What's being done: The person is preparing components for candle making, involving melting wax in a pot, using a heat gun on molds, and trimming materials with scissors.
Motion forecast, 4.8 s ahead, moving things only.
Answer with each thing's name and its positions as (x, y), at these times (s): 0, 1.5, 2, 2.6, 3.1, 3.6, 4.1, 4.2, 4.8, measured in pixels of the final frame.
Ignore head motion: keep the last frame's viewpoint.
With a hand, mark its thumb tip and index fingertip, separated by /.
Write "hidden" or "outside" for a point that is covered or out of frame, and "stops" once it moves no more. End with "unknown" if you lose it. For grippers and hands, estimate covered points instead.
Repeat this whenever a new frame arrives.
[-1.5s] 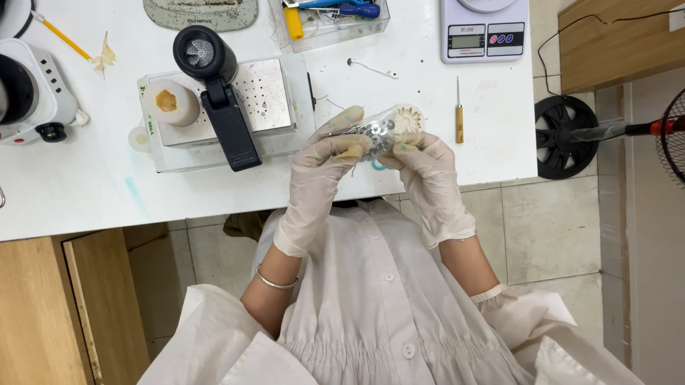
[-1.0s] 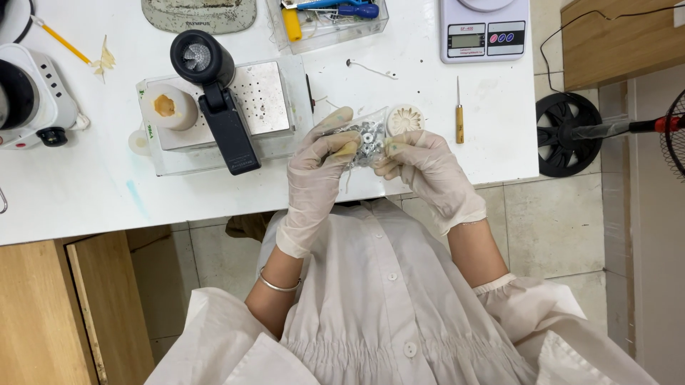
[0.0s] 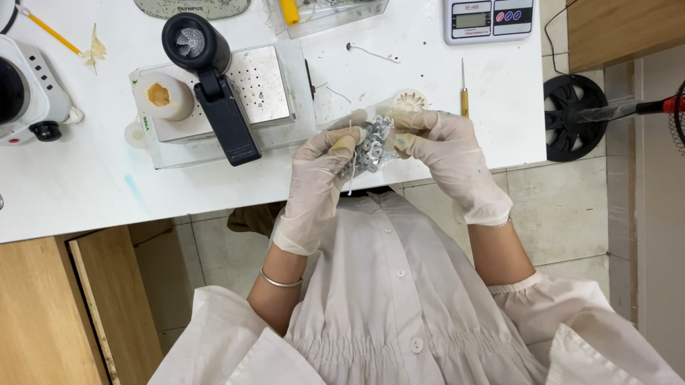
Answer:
clear bag of metal wick tabs: (371, 144) (347, 124) (354, 125) (355, 128) (353, 129) (352, 123) (358, 116) (361, 117) (371, 126)
white candle wick: (352, 174) (367, 188) (365, 183) (365, 176) (366, 171) hidden hidden hidden hidden
left hand: (349, 139)/(357, 131) (364, 159)/(367, 146) (373, 164)/(374, 147) (368, 152)/(370, 146) (371, 148)/(370, 142) (371, 137)/(373, 134) (359, 128)/(363, 124) (363, 128)/(369, 125) (382, 147)/(379, 142)
right hand: (393, 144)/(387, 118) (415, 145)/(422, 130) (403, 131)/(401, 123) (386, 148)/(382, 138) (386, 147)/(383, 138) (384, 124)/(382, 125) (384, 110)/(383, 115) (389, 111)/(385, 116) (396, 126)/(399, 129)

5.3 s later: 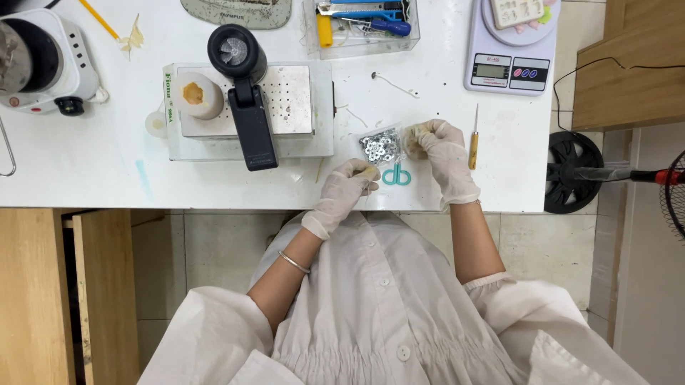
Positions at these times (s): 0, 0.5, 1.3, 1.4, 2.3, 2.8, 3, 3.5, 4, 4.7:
white candle wick: hidden (348, 219) (190, 219) (159, 223) (9, 237) outside outside outside (25, 220) (12, 231)
round metal wick tab: hidden hidden (200, 160) (175, 165) (23, 222) (12, 211) (60, 194) (73, 182) (33, 194) (12, 209)
left hand: (373, 169)/(375, 172) (361, 175)/(368, 180) (183, 184)/(200, 188) (154, 195)/(171, 198) outside outside outside outside (36, 233)/outside (15, 232)/outside
right hand: (417, 128)/(414, 136) (397, 135)/(383, 129) (211, 160)/(199, 141) (184, 165)/(174, 146) (25, 222)/(20, 217) (11, 205)/(9, 208) (48, 191)/(55, 178) (69, 181)/(70, 167) (56, 186)/(65, 183) (58, 187)/(62, 175)

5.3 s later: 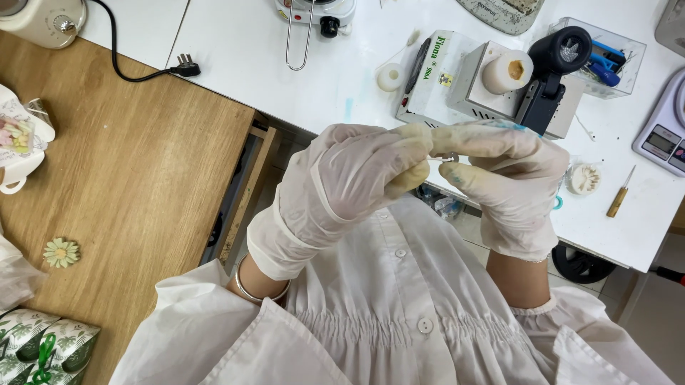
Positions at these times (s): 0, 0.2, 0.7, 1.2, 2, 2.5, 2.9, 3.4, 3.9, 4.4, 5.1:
white candle wick: (433, 158) (429, 157) (421, 154) (409, 157) (347, 151) (312, 104) (303, 67) (278, 44) hidden hidden hidden
round metal wick tab: (451, 157) (444, 157) (435, 154) (418, 156) (366, 146) (333, 85) (312, 49) (285, 17) (315, 46) (325, 55) (323, 64)
left hand: (412, 169)/(422, 145) (418, 168)/(418, 142) (410, 167)/(408, 140) (398, 162)/(401, 149) (354, 145)/(357, 147) (319, 82)/(334, 89) (303, 46)/(311, 48) (276, 19)/(281, 19) (307, 42)/(321, 38) (319, 54)/(324, 57) (316, 64)/(319, 66)
right hand: (451, 171)/(467, 157) (442, 170)/(457, 154) (427, 162)/(444, 139) (408, 167)/(425, 143) (352, 164)/(368, 133) (420, 39)/(413, 26) (349, 22)/(369, 1) outside outside outside outside

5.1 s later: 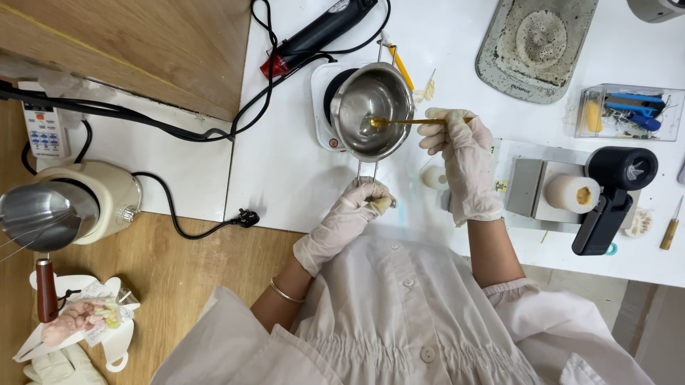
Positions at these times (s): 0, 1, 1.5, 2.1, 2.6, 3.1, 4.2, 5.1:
round metal wick tab: (392, 202) (303, 162) (356, 127) (375, 117) (375, 117) (370, 116) (365, 116) (349, 116)
long gold spoon: (412, 122) (433, 115) (477, 110) (486, 118) (490, 128) (490, 130) (400, 121) (405, 124)
left hand: (386, 204)/(388, 203) (301, 166)/(306, 162) (350, 129)/(355, 118) (363, 118)/(369, 104) (364, 119)/(370, 104) (364, 119)/(369, 109) (359, 122)/(367, 106) (351, 120)/(360, 112)
right hand: (454, 111)/(433, 116) (490, 108)/(460, 107) (587, 112)/(532, 124) (589, 124)/(532, 132) (593, 137)/(534, 134) (593, 149)/(536, 137) (430, 124)/(418, 119) (423, 147)/(427, 123)

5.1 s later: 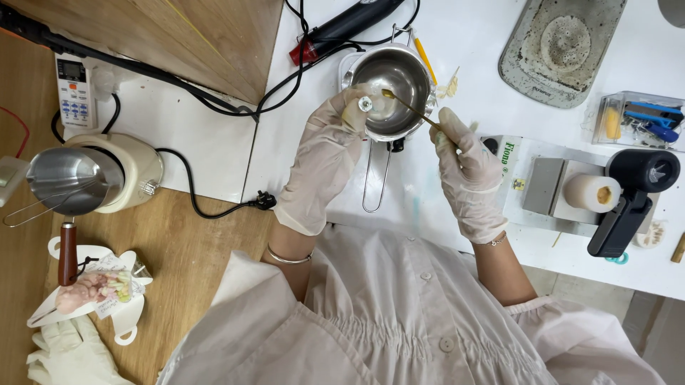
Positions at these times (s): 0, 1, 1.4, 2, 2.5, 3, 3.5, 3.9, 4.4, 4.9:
round metal wick tab: (366, 104) (378, 100) (382, 98) (382, 100) (386, 101) (406, 121) (411, 131) (410, 133) (407, 132) (415, 135)
long gold spoon: (421, 115) (453, 148) (456, 147) (482, 116) (404, 127) (379, 104) stops
left hand: (368, 107)/(377, 100) (381, 103)/(387, 82) (379, 104)/(386, 86) (376, 107)/(383, 93) (375, 105)/(385, 90) (396, 123)/(404, 113) (393, 133)/(397, 116) (391, 138)/(397, 118) (393, 133)/(401, 118) (410, 136)/(421, 127)
right hand: (437, 140)/(443, 116) (519, 201)/(515, 171) (522, 202)/(527, 172) (519, 162)/(522, 142) (424, 139)/(424, 130) (413, 163)/(442, 89) (397, 146)/(412, 118) (396, 144)/(413, 118) (395, 151)/(412, 108) (418, 165)/(448, 117)

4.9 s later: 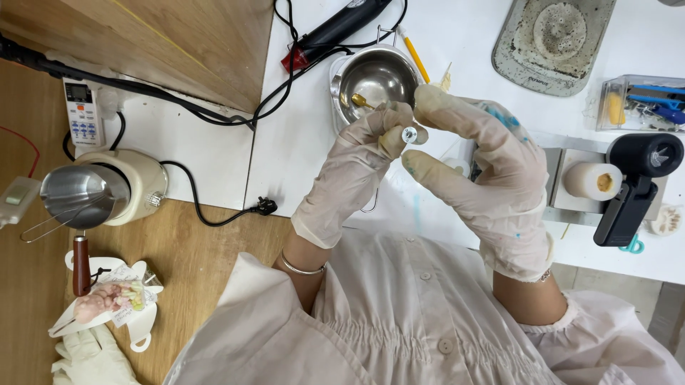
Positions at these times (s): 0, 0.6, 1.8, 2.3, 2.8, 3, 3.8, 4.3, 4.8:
white candle wick: hidden (459, 179) (584, 204) (524, 187) (521, 183) stops
round metal wick tab: (409, 135) (474, 159) (599, 184) (541, 181) stops
black handheld fan: (637, 184) (637, 184) outside (641, 197) (599, 187) stops
left hand: (404, 135)/(415, 126) (467, 160)/(479, 158) (590, 188)/(598, 174) (532, 183)/(536, 181) (528, 186)/(535, 180) (534, 184)/(538, 179) (518, 186)/(532, 176) (527, 181)/(531, 176) (531, 182)/(537, 177)
right hand: (407, 163)/(432, 114) (530, 193)/(564, 146) outside (643, 228)/(661, 198) (597, 219)/(640, 186) (596, 217)/(642, 186) (601, 217)/(655, 183) stops

